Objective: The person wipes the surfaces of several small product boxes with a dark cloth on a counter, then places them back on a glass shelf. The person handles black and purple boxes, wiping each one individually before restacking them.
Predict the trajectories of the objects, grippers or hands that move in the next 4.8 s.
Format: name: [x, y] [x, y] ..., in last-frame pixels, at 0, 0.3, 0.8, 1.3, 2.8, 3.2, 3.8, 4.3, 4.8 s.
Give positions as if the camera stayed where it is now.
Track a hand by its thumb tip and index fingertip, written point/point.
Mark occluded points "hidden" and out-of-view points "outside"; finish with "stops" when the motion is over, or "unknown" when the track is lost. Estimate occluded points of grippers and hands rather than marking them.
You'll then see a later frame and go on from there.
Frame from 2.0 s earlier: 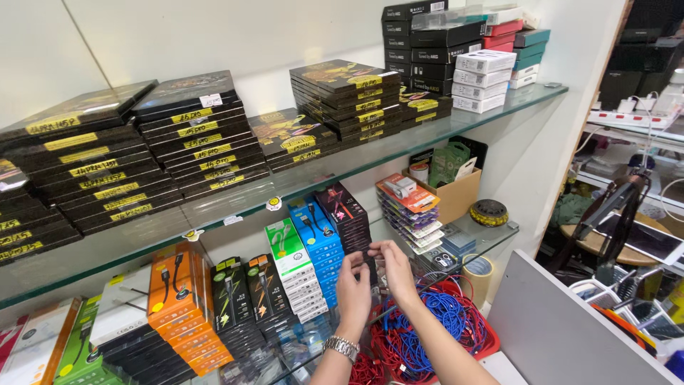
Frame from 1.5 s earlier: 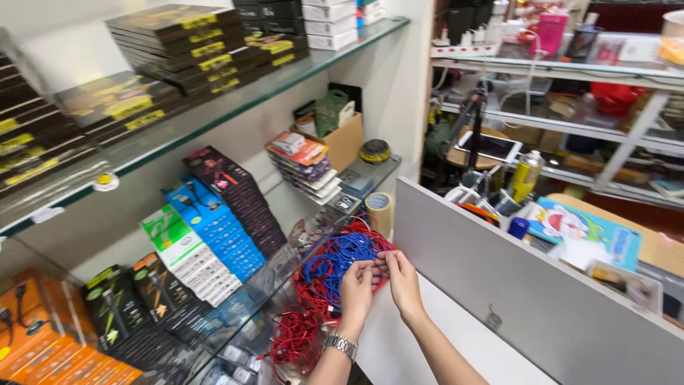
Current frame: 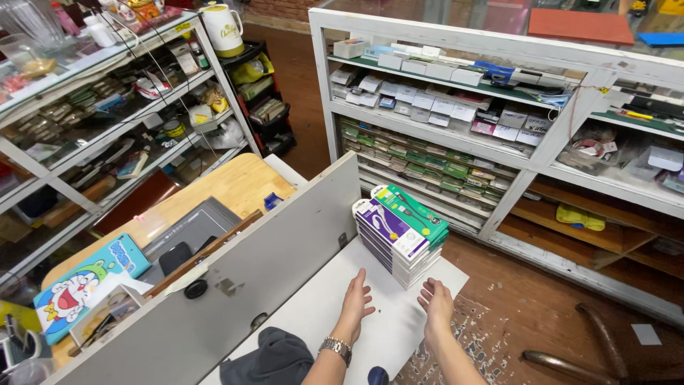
dark gray cloth: [269, 360] [269, 360] [269, 360] [269, 360] [335, 338] [361, 307] [327, 329] [305, 356] [259, 345]
stack of green cable boxes: [411, 214] [411, 214] [407, 218] [385, 245] [331, 284] stops
purple and white cable box: [389, 228] [389, 228] [386, 232] [362, 261] [281, 303] [298, 309] [200, 368] outside outside
left hand: [362, 272]/[361, 277] [362, 254]/[365, 270] [368, 252]/[384, 260] [347, 275]/[361, 278] [284, 288]/[277, 295] [307, 298]/[300, 296] [220, 344]/[237, 329] outside/[211, 368] outside/[208, 377]
right hand: [439, 282]/[429, 280] [458, 250]/[447, 254] [435, 234]/[424, 243] [415, 263]/[405, 269] [320, 293]/[314, 291] [366, 263]/[349, 268] outside/[242, 382] [269, 357]/[267, 341] [212, 340]/[216, 334]

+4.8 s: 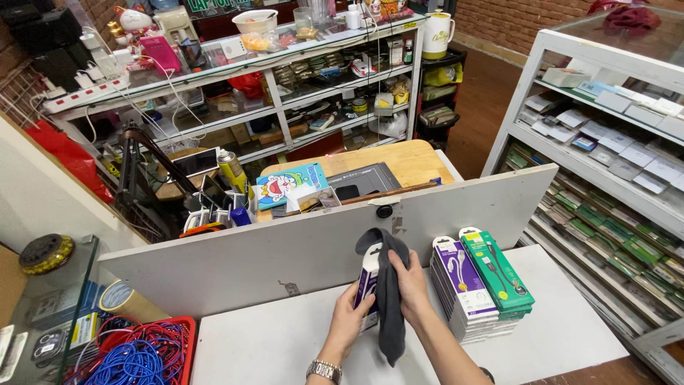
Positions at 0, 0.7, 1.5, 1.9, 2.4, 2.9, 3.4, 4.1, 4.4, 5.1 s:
dark gray cloth: [389, 291] [437, 321] [508, 336] [449, 290] [435, 310] [420, 291] [405, 275] [431, 327] [460, 328] [475, 319]
purple and white cable box: [370, 282] [353, 325] [377, 317] [377, 317] [377, 317] [377, 317] [377, 317] hidden hidden hidden
purple and white cable box: [464, 279] [464, 279] [464, 276] [425, 259] [411, 270] [428, 276] [417, 280] [366, 315] [378, 317] [378, 317]
purple and white cable box: hidden hidden hidden [473, 275] [473, 275] [473, 275] [473, 275] [473, 275] [473, 275] [456, 275]
left hand: [373, 294]/[373, 279] [341, 320]/[332, 313] [455, 286]/[440, 283] [409, 273]/[418, 270] [391, 273]/[382, 259] [407, 287]/[399, 271] [397, 288]/[390, 272] [347, 308]/[333, 298] [389, 283]/[378, 274] [441, 293]/[439, 278]
right hand: [391, 254]/[391, 253] [443, 278]/[443, 275] [534, 277]/[514, 278] [427, 293]/[431, 266] [442, 272]/[442, 263] [421, 262]/[418, 254] [416, 259]/[410, 253] [427, 285]/[424, 280] [468, 274]/[457, 283] [479, 274]/[479, 263]

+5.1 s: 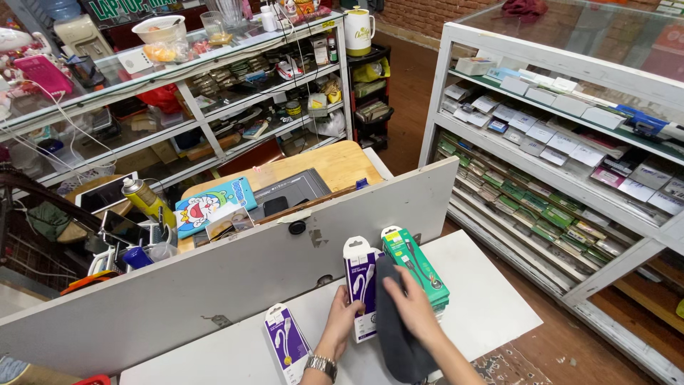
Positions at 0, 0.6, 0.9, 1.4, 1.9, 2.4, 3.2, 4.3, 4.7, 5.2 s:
dark gray cloth: [399, 323] [346, 277] [352, 296] [355, 270] [354, 307] [365, 336] [392, 333] [367, 301] [337, 290] [348, 278]
purple and white cable box: [364, 288] [316, 275] [307, 277] [349, 313] [327, 292] [278, 316] [284, 347] stops
purple and white cable box: hidden [390, 292] [390, 292] [390, 292] [390, 292] [390, 292] [378, 276] [325, 278] [311, 280] [333, 309]
left hand: [362, 303]/[361, 288] [314, 286]/[320, 274] [297, 275]/[293, 268] [338, 306]/[330, 293] [319, 288]/[317, 276] [266, 307]/[266, 303] [373, 296]/[366, 289] [313, 282]/[323, 270] [304, 279]/[309, 270] [339, 308]/[335, 297]
right hand: [388, 282]/[392, 269] [334, 301]/[328, 274] [360, 322]/[346, 300] [358, 290]/[353, 274] [348, 292]/[349, 273] [358, 295]/[359, 282] [393, 291]/[391, 293] [343, 307]/[339, 278] [335, 330]/[329, 300] [344, 294]/[342, 274]

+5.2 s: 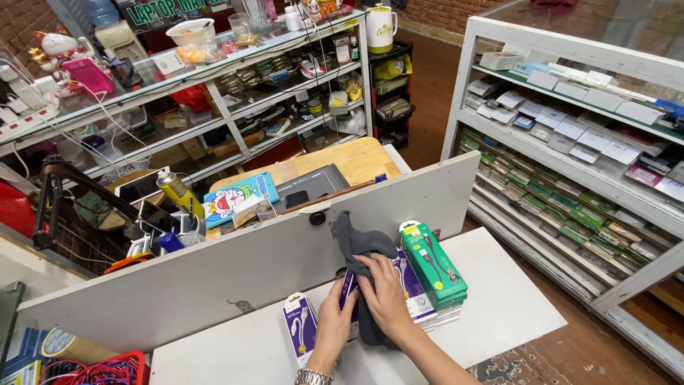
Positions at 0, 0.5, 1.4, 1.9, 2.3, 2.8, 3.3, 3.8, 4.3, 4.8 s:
dark gray cloth: [364, 262] [373, 297] [387, 327] [411, 320] [401, 309] [345, 278] [358, 295] [365, 262] [376, 314] [380, 315]
purple and white cable box: [349, 291] [346, 289] [299, 325] [299, 325] [299, 325] [299, 325] [299, 325] [299, 325] [299, 325] hidden
purple and white cable box: [410, 287] [410, 287] [410, 287] [397, 271] [365, 269] [316, 267] [329, 278] [351, 291] [300, 290] [305, 325]
left hand: [355, 292]/[352, 281] [338, 280]/[341, 273] [342, 280]/[334, 273] [405, 286]/[384, 289] [372, 288]/[359, 270] [315, 276]/[326, 272] [327, 279]/[322, 272] [348, 288]/[344, 277] [288, 282]/[291, 277] [306, 295]/[288, 286]
right hand: [361, 277]/[359, 258] [366, 270]/[363, 258] [399, 293]/[397, 288] [424, 302]/[420, 294] [416, 284]/[410, 276] [341, 294]/[337, 272] [359, 278]/[357, 261] [365, 261]/[359, 246] [372, 277]/[375, 265] [386, 275]/[386, 271]

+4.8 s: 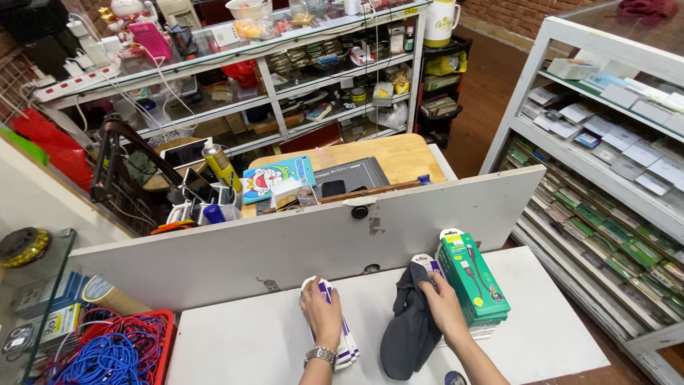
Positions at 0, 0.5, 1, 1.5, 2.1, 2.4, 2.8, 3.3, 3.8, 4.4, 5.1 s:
dark gray cloth: [409, 324] [445, 325] [436, 321] [413, 304] [401, 297] [384, 310] [398, 332] [441, 332] [448, 327] [431, 268] [382, 287]
purple and white cable box: [432, 278] [439, 273] [411, 270] [370, 277] [365, 288] [330, 274] [320, 308] [325, 312] stops
purple and white cable box: hidden hidden [438, 290] [438, 290] [438, 290] [438, 290] [438, 290] [438, 290] [431, 284] [408, 291] [358, 279]
left hand: [334, 289]/[317, 277] [433, 298]/[416, 297] [402, 298]/[392, 282] [370, 290]/[367, 273] [370, 297]/[362, 273] [332, 277]/[329, 260] [314, 301]/[300, 291] [410, 290]/[399, 282] [422, 306]/[412, 305] [401, 306]/[402, 281] [353, 279]/[354, 263]
right hand: [421, 284]/[421, 279] [451, 301]/[451, 291] [446, 292]/[446, 285] [411, 289]/[408, 272] [401, 260]/[395, 247] [382, 292]/[384, 272] [394, 304]/[396, 287] [444, 297]/[446, 291] [450, 316]/[450, 301] [428, 279]/[428, 264] [378, 283]/[380, 261]

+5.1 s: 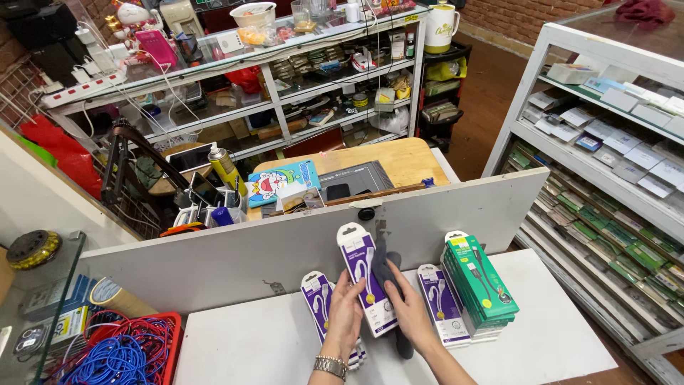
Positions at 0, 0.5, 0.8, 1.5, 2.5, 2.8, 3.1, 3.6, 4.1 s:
dark gray cloth: [390, 287] [388, 315] [393, 317] [461, 318] [454, 283] [420, 281] [423, 316] [413, 279] [418, 323]
purple and white cable box: [368, 278] [329, 279] [332, 310] [328, 311] [328, 311] [328, 311] [328, 311] [328, 311] hidden
purple and white cable box: [442, 305] [442, 305] [442, 305] [434, 288] [412, 273] [373, 264] [392, 285] [390, 308] [339, 308]
left hand: [361, 279]/[361, 263] [318, 281]/[319, 270] [325, 300]/[303, 288] [425, 302]/[418, 303] [411, 285]/[414, 276] [363, 266]/[365, 258] [389, 288]/[384, 277] [405, 307]/[402, 295] [322, 287]/[306, 276]
right hand: [386, 283]/[387, 261] [389, 294]/[384, 280] [395, 295]/[392, 282] [465, 295]/[465, 279] [428, 291]/[430, 266] [408, 315]/[406, 288] [424, 295]/[425, 278] [413, 306]/[411, 287] [420, 283]/[417, 276]

